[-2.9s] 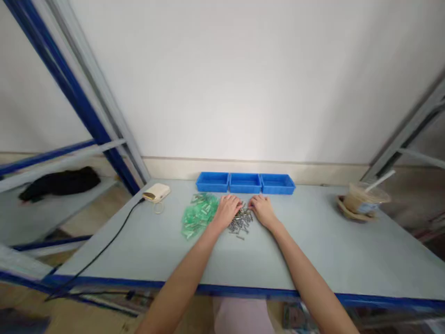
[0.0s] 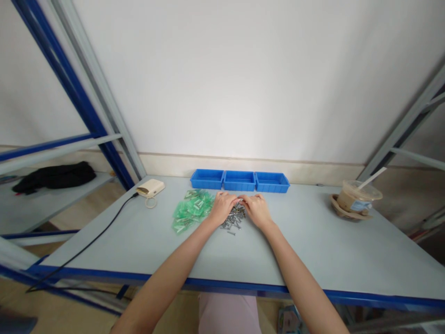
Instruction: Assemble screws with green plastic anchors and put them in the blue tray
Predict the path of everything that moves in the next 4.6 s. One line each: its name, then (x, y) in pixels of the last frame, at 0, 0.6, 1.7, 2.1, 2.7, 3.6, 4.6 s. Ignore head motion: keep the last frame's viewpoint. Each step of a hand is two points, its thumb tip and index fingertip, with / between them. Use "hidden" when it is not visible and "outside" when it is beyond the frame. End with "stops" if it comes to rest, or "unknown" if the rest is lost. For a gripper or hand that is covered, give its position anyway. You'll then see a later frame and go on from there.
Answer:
left hand: (239, 200)/(237, 204) (226, 189)/(225, 203) (235, 200)/(234, 202) (236, 198)/(235, 201) (236, 198)/(234, 203) (234, 196)/(231, 209) (236, 197)/(236, 192)
right hand: (242, 201)/(239, 200) (268, 173)/(267, 170) (239, 200)/(238, 200) (239, 200)/(237, 201) (238, 200)/(237, 200) (235, 201)/(233, 199) (242, 200)/(242, 201)

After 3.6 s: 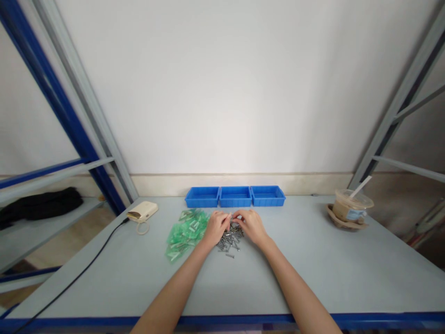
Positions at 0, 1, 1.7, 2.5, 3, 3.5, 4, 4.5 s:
left hand: (231, 215)/(229, 230) (233, 216)/(233, 211) (232, 217)/(233, 221) (235, 218)/(233, 226) (234, 219)/(235, 220) (233, 217)/(234, 221) (234, 216)/(233, 227) (233, 216)/(232, 231)
right hand: (233, 221)/(231, 218) (240, 218)/(239, 220) (237, 217)/(235, 218) (237, 220)/(235, 219) (238, 218)/(240, 223) (237, 218)/(234, 215) (237, 222)/(232, 216) (236, 222)/(232, 221)

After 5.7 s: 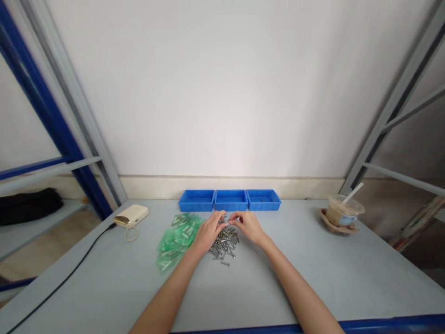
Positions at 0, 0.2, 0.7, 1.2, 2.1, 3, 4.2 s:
left hand: (225, 223)/(226, 217) (225, 224)/(228, 224) (224, 224)/(226, 226) (222, 222)/(223, 231) (224, 220)/(223, 231) (226, 220)/(223, 231) (213, 211)/(216, 224)
right hand: (231, 221)/(229, 222) (230, 220)/(226, 221) (230, 221)/(227, 223) (229, 223)/(230, 226) (233, 223)/(227, 223) (229, 220)/(226, 223) (262, 194)/(264, 187)

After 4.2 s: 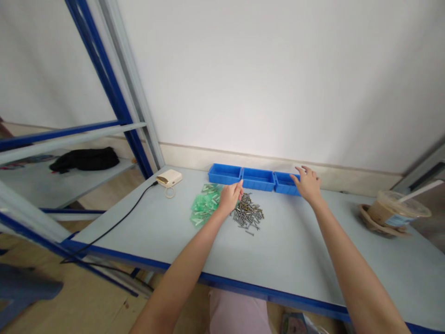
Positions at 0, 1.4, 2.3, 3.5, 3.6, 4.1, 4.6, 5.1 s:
left hand: (242, 182)/(243, 195) (258, 197)/(257, 199) (259, 199)/(257, 203) (261, 195)/(256, 206) (261, 196)/(256, 205) (258, 193)/(251, 209) (242, 180)/(245, 197) (254, 192)/(251, 198)
right hand: (293, 174)/(296, 169) (265, 196)/(264, 191) (261, 201)/(259, 201) (263, 200)/(258, 199) (263, 200)/(259, 198) (255, 203)/(254, 203) (277, 183)/(273, 180) (261, 202)/(260, 203)

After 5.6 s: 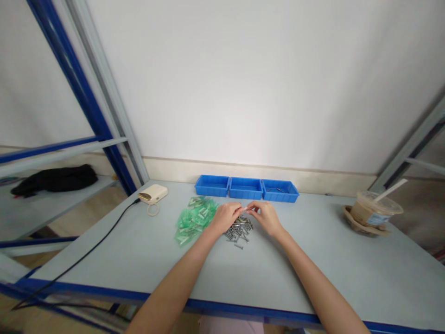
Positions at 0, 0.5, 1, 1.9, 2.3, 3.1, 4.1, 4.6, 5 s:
metal screw: (248, 209) (249, 209) (249, 212) (261, 193) hidden hidden hidden hidden hidden
green plastic anchor: (243, 209) (244, 209) (246, 212) (258, 192) hidden hidden hidden hidden hidden
metal screw: hidden hidden hidden hidden hidden (247, 211) (244, 222) (248, 211) (248, 210)
left hand: (245, 209)/(242, 214) (247, 210)/(245, 214) (248, 212)/(246, 215) (239, 200)/(237, 215) (233, 196)/(231, 211) (244, 209)/(243, 206) (240, 205)/(238, 209) (245, 211)/(245, 212) (246, 211)/(245, 211)
right hand: (246, 211)/(245, 211) (249, 210)/(246, 210) (253, 212)/(247, 216) (262, 194)/(261, 197) (252, 206)/(252, 205) (249, 210)/(247, 212) (243, 223)/(244, 222) (249, 209)/(247, 212) (249, 210)/(247, 212)

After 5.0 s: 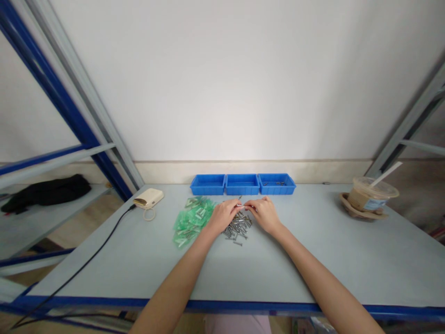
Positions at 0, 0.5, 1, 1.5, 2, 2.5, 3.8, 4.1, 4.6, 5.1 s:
metal screw: (245, 206) (244, 206) (246, 209) (247, 207) (272, 179) hidden hidden hidden hidden hidden
green plastic anchor: (241, 206) (241, 206) (241, 207) (242, 207) (269, 179) hidden hidden hidden hidden hidden
green plastic anchor: hidden hidden hidden hidden (231, 197) (233, 198) (243, 207) stops
left hand: (242, 208)/(242, 207) (243, 207)/(241, 212) (242, 206)/(240, 213) (242, 206)/(239, 216) (230, 197)/(232, 194) (234, 200)/(235, 198) (243, 208)/(243, 211) (243, 207)/(241, 217) stops
right hand: (246, 206)/(244, 208) (247, 206)/(245, 207) (246, 208)/(245, 208) (246, 207)/(245, 206) (271, 179)/(270, 178) (251, 203)/(252, 201) (248, 207)/(246, 208) (247, 208)/(244, 208) (244, 210)/(243, 209) (246, 208)/(246, 207)

